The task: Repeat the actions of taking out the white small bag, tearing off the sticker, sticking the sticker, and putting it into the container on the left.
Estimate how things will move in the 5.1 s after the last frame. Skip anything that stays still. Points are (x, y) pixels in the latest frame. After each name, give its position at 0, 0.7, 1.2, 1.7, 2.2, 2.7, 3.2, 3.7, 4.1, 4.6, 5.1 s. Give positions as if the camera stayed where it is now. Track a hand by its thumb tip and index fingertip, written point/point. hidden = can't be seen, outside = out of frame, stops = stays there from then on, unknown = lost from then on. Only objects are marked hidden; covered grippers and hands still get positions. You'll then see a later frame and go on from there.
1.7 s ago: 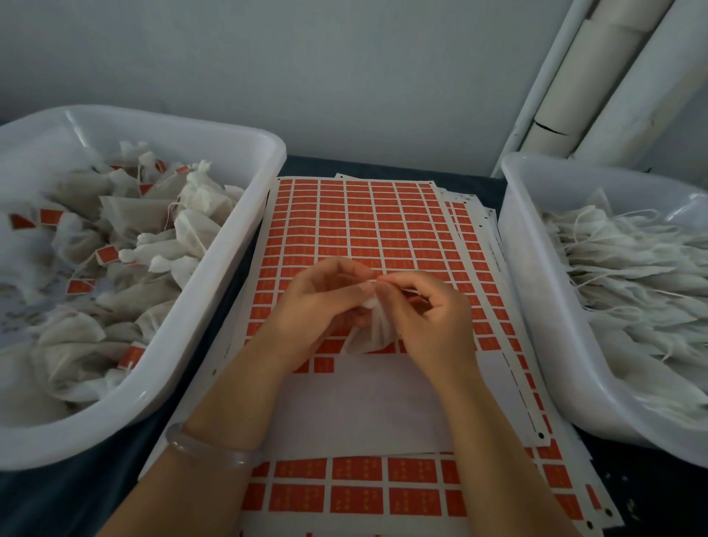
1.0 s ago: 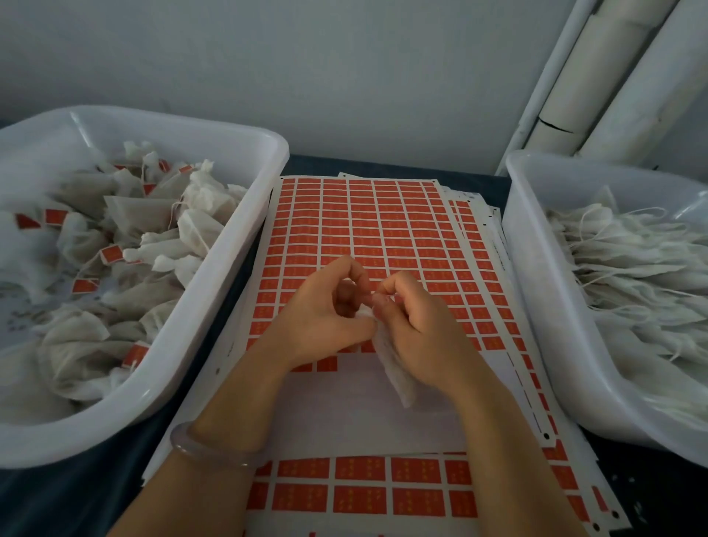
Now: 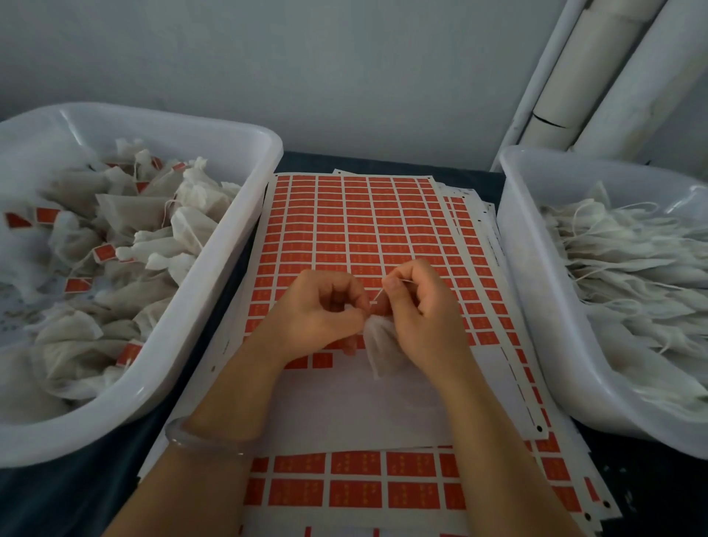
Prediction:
small white drawstring bag: (383, 345) (307, 296) (320, 299) stops
red label sticker: (314, 361) (314, 361) (314, 361) (314, 361) (314, 361) (314, 361) (314, 361) (314, 361) (314, 361) (314, 361) (308, 344)
left hand: (364, 312)/(371, 314) (286, 242)/(293, 251) (298, 251)/(307, 257) stops
right hand: (384, 274)/(383, 288) (433, 242)/(365, 277) (425, 250)/(346, 282) (426, 249)/(350, 283) (419, 255)/(341, 288) (413, 254)/(340, 289) (419, 250)/(344, 283) (351, 320)/(349, 301) (329, 368)/(314, 357) (328, 358)/(312, 351) (315, 334)/(316, 340)

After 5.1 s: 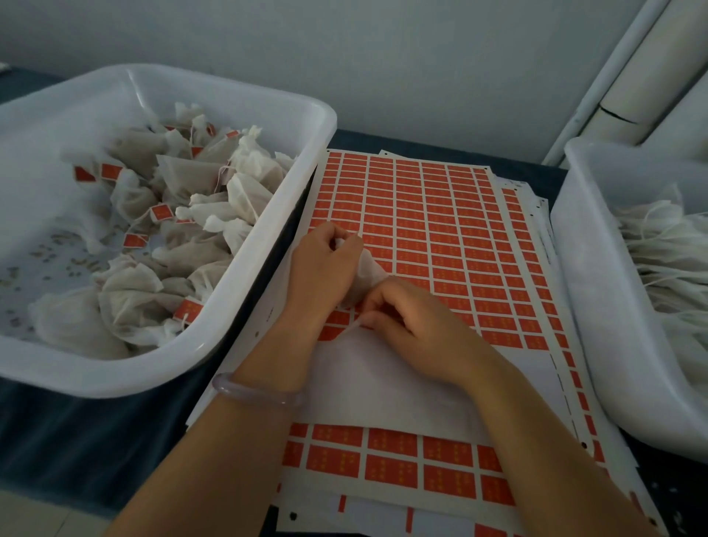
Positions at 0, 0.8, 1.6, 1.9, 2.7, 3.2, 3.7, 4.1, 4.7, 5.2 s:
small white drawstring bag: (366, 276) (368, 279) (391, 300) (403, 317) (420, 349) (422, 354) (421, 342) stops
red label sticker: (350, 321) (414, 266) (445, 261) (455, 248) (451, 272) (444, 276) (449, 255) (452, 250) (451, 256) (431, 259)
left hand: (350, 231)/(355, 237) (351, 228)/(357, 238) (402, 246)/(410, 243) (412, 270)/(429, 260) (437, 310)/(466, 251) (444, 314)/(475, 253) (438, 257)/(421, 248) (440, 256)/(452, 237) (438, 257)/(453, 249) (417, 256)/(427, 257)
right hand: (358, 312)/(359, 318) (430, 263)/(426, 248) (455, 268)/(454, 244) (469, 263)/(462, 245) (460, 282)/(446, 279) (444, 273)/(452, 284) (455, 267)/(440, 251) (454, 259)/(454, 235) (453, 254)/(476, 238) (428, 284)/(448, 228)

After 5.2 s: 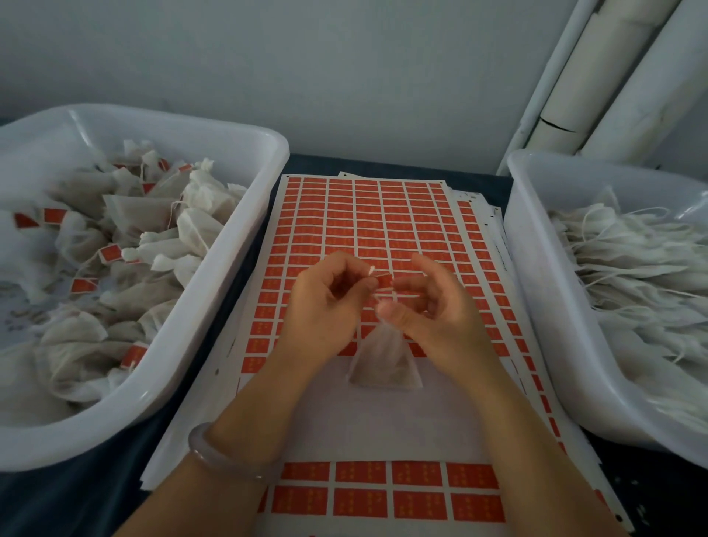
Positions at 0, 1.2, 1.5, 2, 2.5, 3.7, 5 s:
small white drawstring bag: (384, 357) (262, 231) (229, 197) stops
small white drawstring bag: hidden hidden hidden (636, 252) (407, 288) (368, 282) (392, 286)
left hand: (374, 277)/(381, 278) (288, 155)/(231, 149) (573, 244)/(594, 220) (625, 220)/(612, 229) (405, 245)/(401, 238) (326, 236)/(336, 258) (384, 254)/(404, 308)
right hand: (380, 306)/(400, 247) (437, 182)/(436, 171) (601, 222)/(592, 221) (662, 215)/(644, 214) (407, 239)/(401, 223) (423, 273)/(425, 250) (393, 273)/(402, 274)

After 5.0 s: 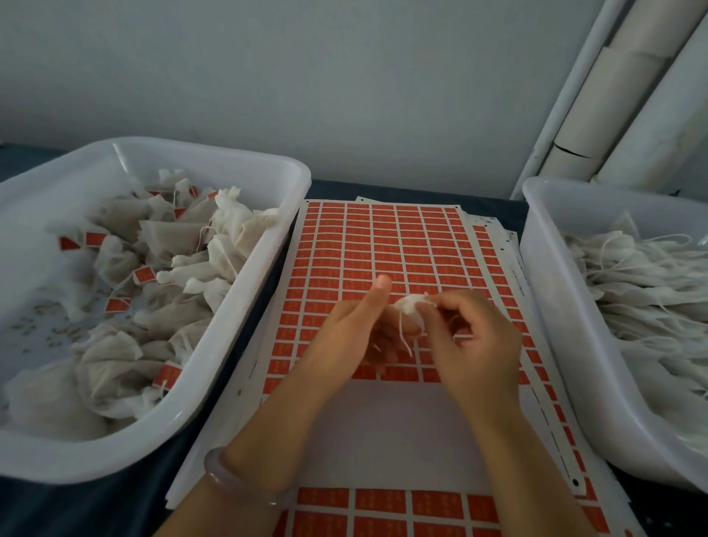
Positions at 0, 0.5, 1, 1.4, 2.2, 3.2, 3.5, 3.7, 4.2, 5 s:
small white drawstring bag: (412, 312) (401, 316) (416, 337) (415, 330) (412, 362) (391, 362) (376, 376) (381, 373) (395, 332) (396, 339)
left hand: (404, 283)/(423, 334) (413, 336)/(415, 317) (398, 322)/(397, 320) (400, 314)/(408, 317) (412, 323)/(414, 328) (410, 314)/(420, 320) (415, 337)/(423, 342) (405, 320)/(416, 328) (404, 331)/(409, 321) (389, 284)/(401, 325)
right hand: (412, 300)/(420, 300) (410, 316)/(411, 316) (403, 314)/(404, 320) (411, 307)/(402, 305) (408, 318)/(398, 317) (412, 320)/(410, 325) (408, 325)/(411, 324) (420, 312)/(403, 308) (396, 347)/(404, 353) (384, 339)/(385, 339)

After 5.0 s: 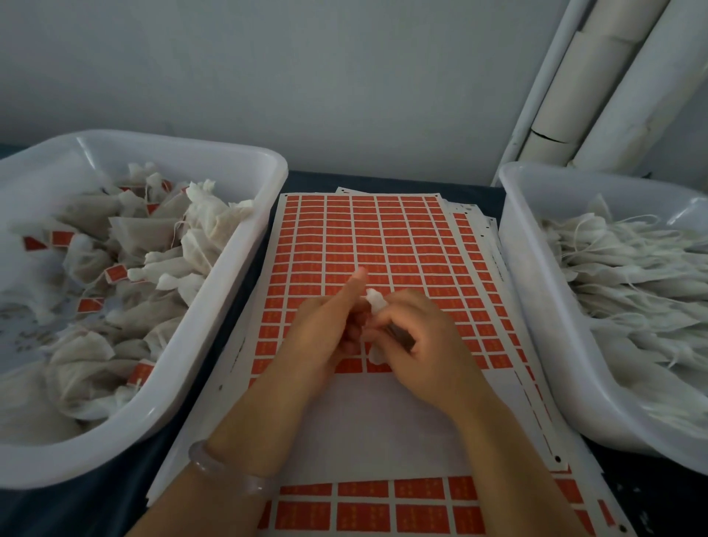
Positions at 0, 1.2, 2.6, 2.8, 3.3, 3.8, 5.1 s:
small white drawstring bag: (376, 327) (406, 332) (377, 349) (388, 354) (373, 362) (393, 336) (389, 357)
left hand: (367, 273)/(381, 313) (402, 307)/(409, 287) (386, 314)/(403, 305) (381, 316)/(389, 310) (388, 328)/(393, 322) (390, 307)/(393, 309) (385, 311)/(392, 305)
right hand: (364, 327)/(365, 328) (407, 298)/(395, 295) (384, 325)/(397, 326) (394, 329)/(405, 323) (383, 318)/(388, 318) (415, 287)/(397, 293) (387, 312)/(382, 320)

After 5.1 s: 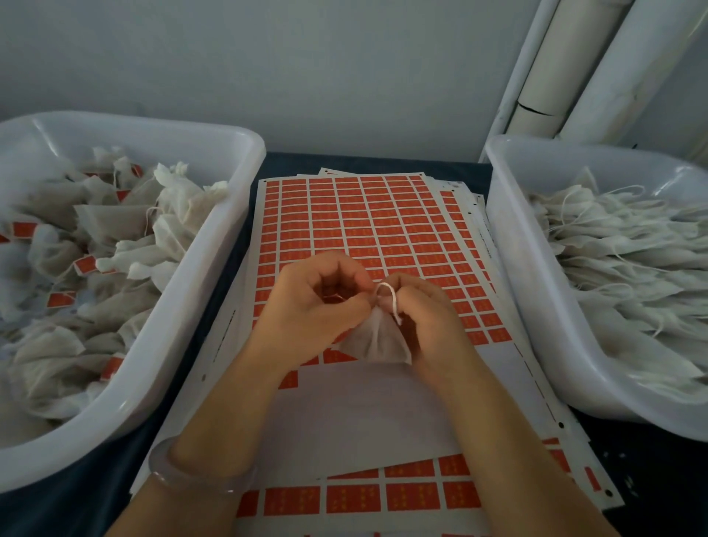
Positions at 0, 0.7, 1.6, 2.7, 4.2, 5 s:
small white drawstring bag: (376, 338) (376, 335) (372, 316) (386, 331) (383, 322) (380, 330)
left hand: (370, 292)/(377, 284) (365, 285)/(376, 278) (358, 280)/(365, 298) (375, 302)/(392, 315) (374, 288)/(384, 294) (376, 290)/(385, 284)
right hand: (373, 293)/(367, 300) (362, 292)/(362, 299) (371, 290)/(367, 291) (368, 281)/(371, 284) (392, 274)/(371, 277) (373, 293)/(375, 298)

